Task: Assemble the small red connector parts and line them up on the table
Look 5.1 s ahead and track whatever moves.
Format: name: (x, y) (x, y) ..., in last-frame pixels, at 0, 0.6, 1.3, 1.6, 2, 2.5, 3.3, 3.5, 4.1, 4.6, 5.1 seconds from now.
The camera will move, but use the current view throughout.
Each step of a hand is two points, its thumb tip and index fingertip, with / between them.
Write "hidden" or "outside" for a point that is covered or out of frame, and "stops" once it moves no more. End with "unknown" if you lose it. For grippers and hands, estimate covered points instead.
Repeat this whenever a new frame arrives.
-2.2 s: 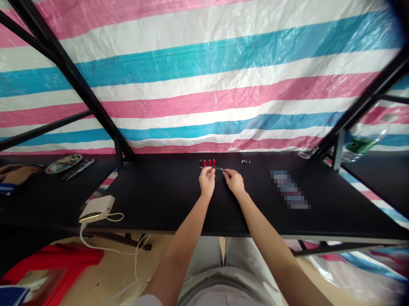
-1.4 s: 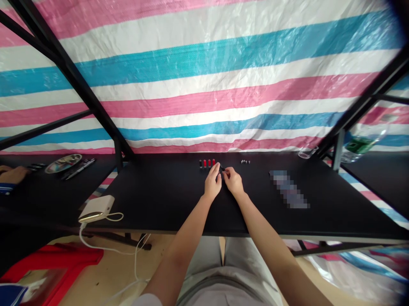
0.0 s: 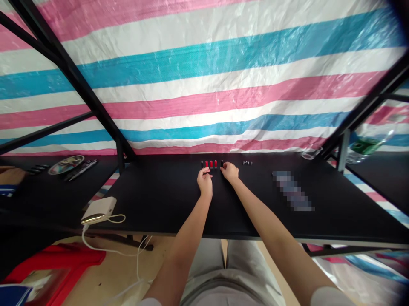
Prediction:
black and grey connector: (222, 164) (223, 165) (223, 165) (223, 165) (223, 165) (222, 165) (220, 171) (221, 174) (224, 176) (223, 176) (220, 177)
left hand: (208, 176)/(209, 169) (210, 173)/(210, 171) (211, 173)/(212, 174) (211, 173)/(212, 174) (210, 173)/(212, 174) (210, 172)/(211, 174) (218, 172)/(215, 168) (219, 173)/(219, 171) (219, 173)/(219, 172) (217, 173)/(219, 179) (214, 171)/(215, 183)
right hand: (221, 168)/(222, 168) (240, 175)/(238, 173) (239, 176)/(237, 175) (238, 177)/(237, 175) (238, 177)/(236, 174) (222, 168)/(224, 165) (224, 174)/(222, 170) (226, 177)/(223, 172) (229, 174)/(226, 178) (228, 175)/(225, 179) (227, 176)/(224, 179)

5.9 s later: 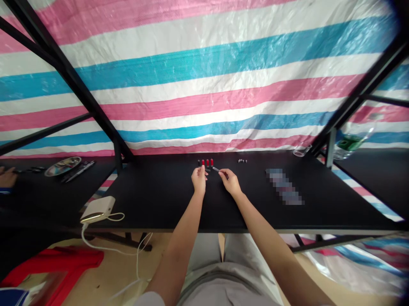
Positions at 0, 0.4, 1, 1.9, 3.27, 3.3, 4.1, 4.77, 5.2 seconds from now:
black and grey connector: (216, 170) (216, 171) (222, 160) (225, 157) stops
red connector: (212, 162) (212, 162) (212, 162) (212, 162) (211, 161) (211, 161) (219, 168) stops
left hand: (204, 167)/(205, 171) (217, 172)/(215, 174) (213, 170)/(213, 171) (215, 171)/(215, 173) (218, 168)/(212, 157) (218, 168)/(212, 157) (215, 170)/(215, 168) stops
right hand: (221, 173)/(219, 172) (218, 176)/(216, 175) (222, 161)/(223, 161) (226, 161)/(226, 160) (226, 168)/(224, 164) (226, 168)/(224, 165) (225, 167)/(222, 171) (224, 168)/(222, 171) (222, 169)/(221, 173)

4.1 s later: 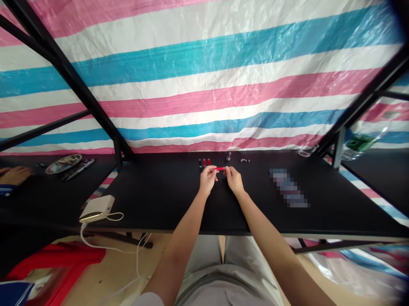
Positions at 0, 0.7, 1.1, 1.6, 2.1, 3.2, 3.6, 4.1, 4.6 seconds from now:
red connector: (220, 169) (219, 170) (218, 171) (214, 170) (218, 173) (228, 161) stops
right hand: (227, 168)/(223, 172) (225, 169)/(223, 172) (223, 170)/(222, 173) (224, 170)/(223, 175) (221, 171)/(220, 172) (227, 163)/(228, 164) (225, 163)/(227, 163) (229, 164)/(229, 163) (229, 167)/(230, 168)

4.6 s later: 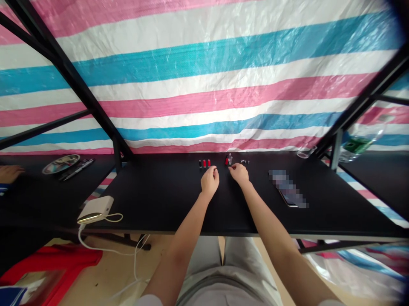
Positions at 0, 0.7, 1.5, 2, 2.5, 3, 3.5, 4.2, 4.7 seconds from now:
red connector: (209, 162) (215, 168) (215, 170) (212, 169) (225, 166) stops
red connector: (204, 163) (204, 163) (204, 163) (204, 163) (204, 163) (204, 163) (204, 163) (204, 161) (218, 170)
left hand: (216, 171)/(217, 167) (214, 165)/(214, 164) (219, 171)/(219, 172) (217, 170)/(214, 171) (226, 169)/(226, 169) (227, 166)/(226, 166) (228, 167)/(225, 166) (209, 167)/(206, 157) (215, 166)/(217, 169)
right hand: (230, 168)/(231, 168) (229, 171)/(228, 168) (225, 174)/(223, 174) (225, 176)/(225, 175) (232, 167)/(233, 167) (231, 166)/(232, 166) (231, 166)/(232, 166) (227, 171)/(226, 173) (223, 172)/(220, 172)

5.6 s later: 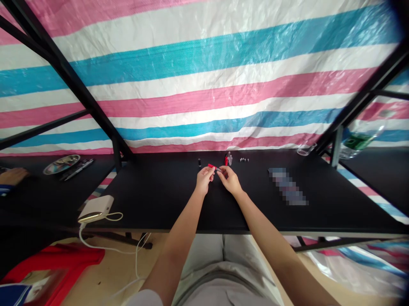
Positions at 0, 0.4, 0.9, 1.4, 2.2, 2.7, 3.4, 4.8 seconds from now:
red connector: (211, 167) (212, 168) (216, 169) (226, 164) stops
black and grey connector: (199, 162) (199, 162) (199, 162) (199, 162) (199, 162) (200, 162) (215, 169) (228, 170)
left hand: (215, 168)/(214, 169) (216, 169)/(214, 170) (218, 172)/(217, 171) (225, 168)/(224, 168) (210, 170)/(208, 167) (207, 166)/(202, 161) (217, 171)/(217, 169) (227, 170)/(226, 169)
right hand: (219, 173)/(219, 169) (221, 173)/(220, 172) (231, 168)/(231, 168) (231, 168)/(232, 168) (230, 171)/(231, 175) (222, 172)/(224, 177) (220, 172)/(217, 173) (233, 170)/(233, 172)

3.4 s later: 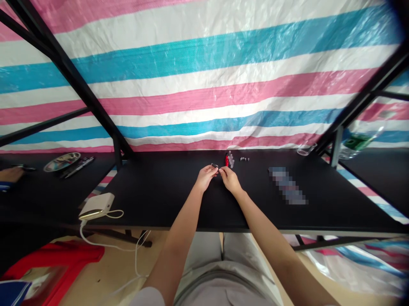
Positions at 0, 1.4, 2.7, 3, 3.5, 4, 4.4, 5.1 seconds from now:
black and grey connector: (215, 167) (229, 168) (229, 168) (226, 167) (227, 168) (220, 166) (215, 164) (198, 161)
left hand: (218, 169)/(218, 168) (228, 169)/(226, 168) (225, 168)/(227, 165) (224, 167)/(224, 164) (226, 168)/(228, 162) (224, 166)/(221, 164) (218, 166)/(216, 166) (200, 165)/(199, 166)
right hand: (221, 171)/(218, 172) (233, 169)/(234, 170) (233, 171)/(233, 171) (228, 171)/(229, 173) (227, 170)/(229, 172) (226, 171)/(226, 171) stops

